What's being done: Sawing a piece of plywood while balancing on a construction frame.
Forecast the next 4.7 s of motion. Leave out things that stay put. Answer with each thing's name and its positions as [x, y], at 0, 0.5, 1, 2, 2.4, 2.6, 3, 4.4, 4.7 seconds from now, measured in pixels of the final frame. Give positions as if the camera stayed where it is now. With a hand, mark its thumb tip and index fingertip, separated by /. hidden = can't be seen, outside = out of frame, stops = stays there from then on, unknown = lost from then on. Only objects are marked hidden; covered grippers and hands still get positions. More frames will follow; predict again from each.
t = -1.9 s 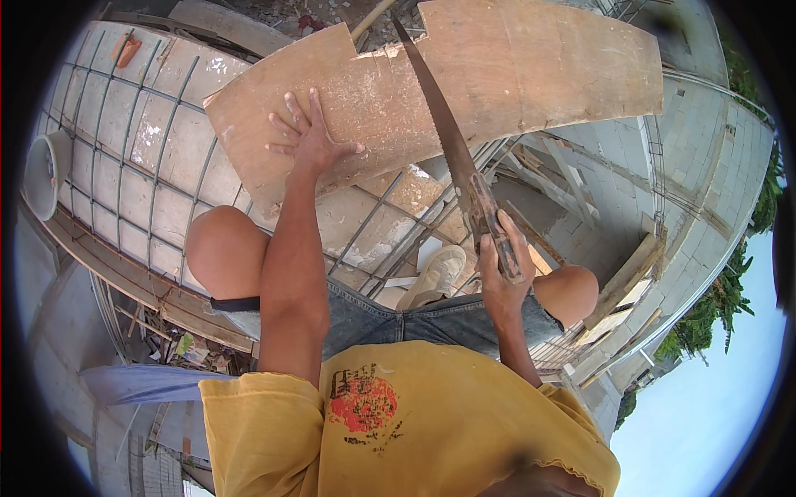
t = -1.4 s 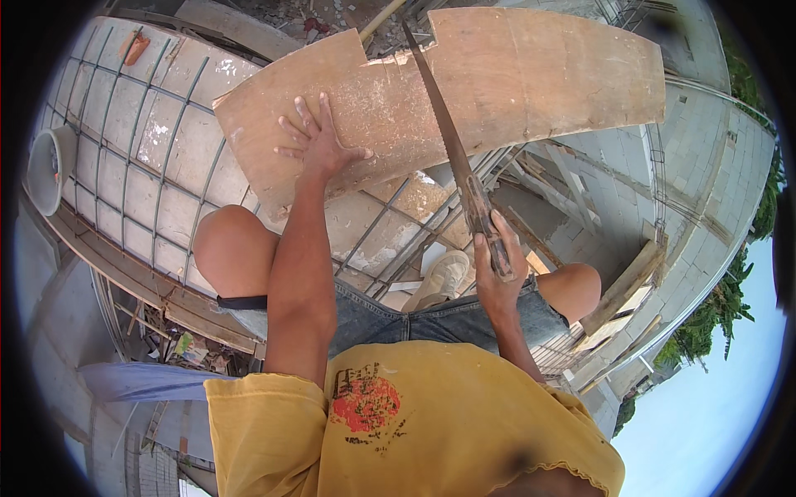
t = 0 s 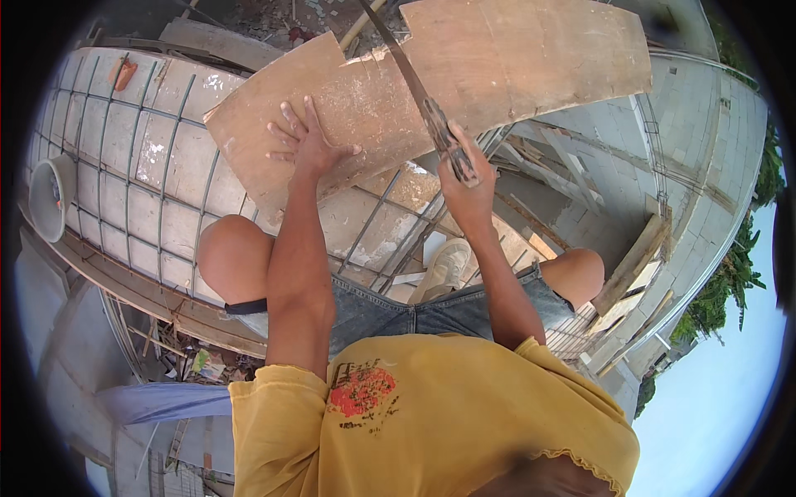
hand saw: [418, 89] [414, 89] [433, 119] [444, 138] [406, 70] [474, 173] [457, 171] [392, 22] [473, 115]
right hand: [443, 154]/[451, 119] [441, 154]/[446, 121] [457, 183]/[464, 149] [467, 195]/[474, 160] [438, 123]/[444, 91] [501, 247]/[509, 215] [477, 238]/[488, 200] [415, 62]/[424, 35] [496, 187]/[513, 162]

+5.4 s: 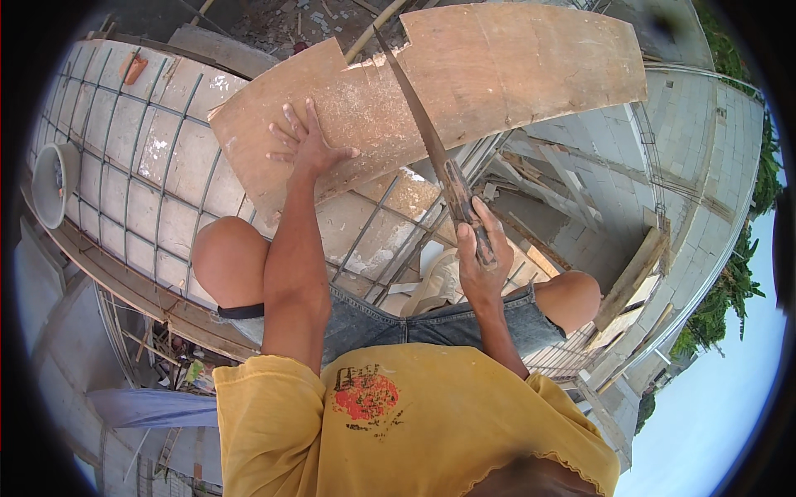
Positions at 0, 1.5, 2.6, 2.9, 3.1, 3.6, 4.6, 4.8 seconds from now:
hand saw: [438, 152] [436, 166] [388, 63] [447, 176] [391, 57] [393, 56] [441, 173] [389, 74]
right hand: [461, 228]/[477, 200] [452, 219]/[462, 189] [418, 117]/[429, 96] [466, 231]/[475, 204] [421, 110]/[431, 89] [420, 114]/[430, 96] [457, 238]/[473, 210] [421, 106]/[436, 91]

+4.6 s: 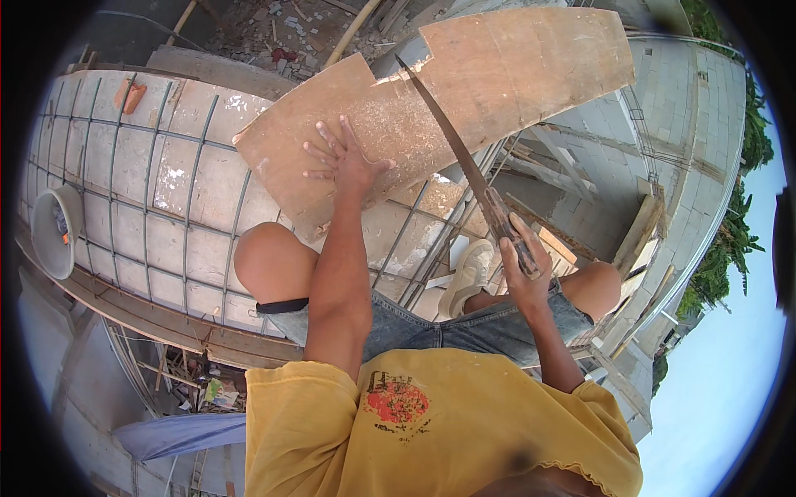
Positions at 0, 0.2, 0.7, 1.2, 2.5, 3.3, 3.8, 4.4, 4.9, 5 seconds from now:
hand saw: [478, 180] [419, 91] [419, 76] [431, 89] [489, 154] [417, 87] [403, 56] [552, 161] [480, 177] [478, 196]
right hand: [499, 235]/[508, 209] [454, 121]/[463, 104] [457, 90]/[461, 80] [482, 113]/[491, 95] [521, 174]/[526, 152] [456, 105]/[464, 93] [428, 67]/[438, 55] [604, 252]/[613, 225] [529, 255]/[537, 227] [528, 270]/[536, 241]

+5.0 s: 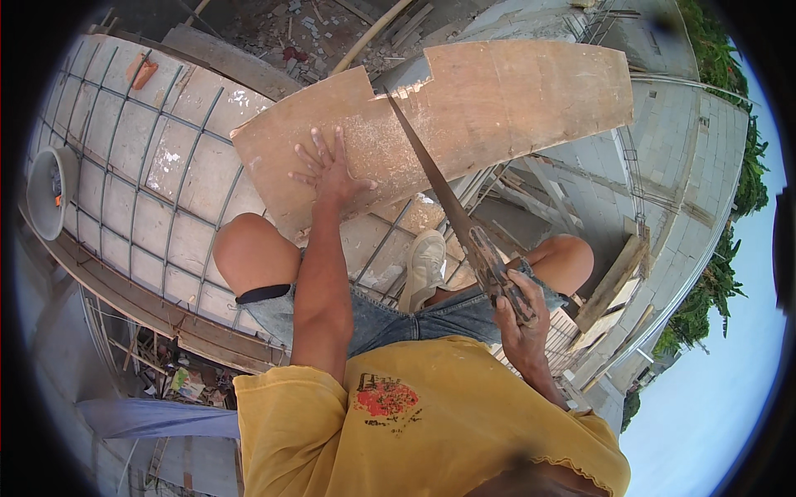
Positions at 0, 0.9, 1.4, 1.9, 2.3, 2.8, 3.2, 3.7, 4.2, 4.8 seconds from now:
hand saw: [460, 219] [407, 80] [401, 90] [489, 229] [497, 206] [479, 217] [434, 124] [414, 93] [405, 70] [408, 88]
right hand: [500, 295]/[512, 269] [417, 98]/[430, 86] [424, 122]/[435, 105] [525, 309]/[534, 283] [538, 289]/[550, 264] [510, 293]/[522, 268] [459, 164]/[466, 143] [438, 123]/[448, 109] [422, 102]/[432, 92] [426, 117]/[437, 97]

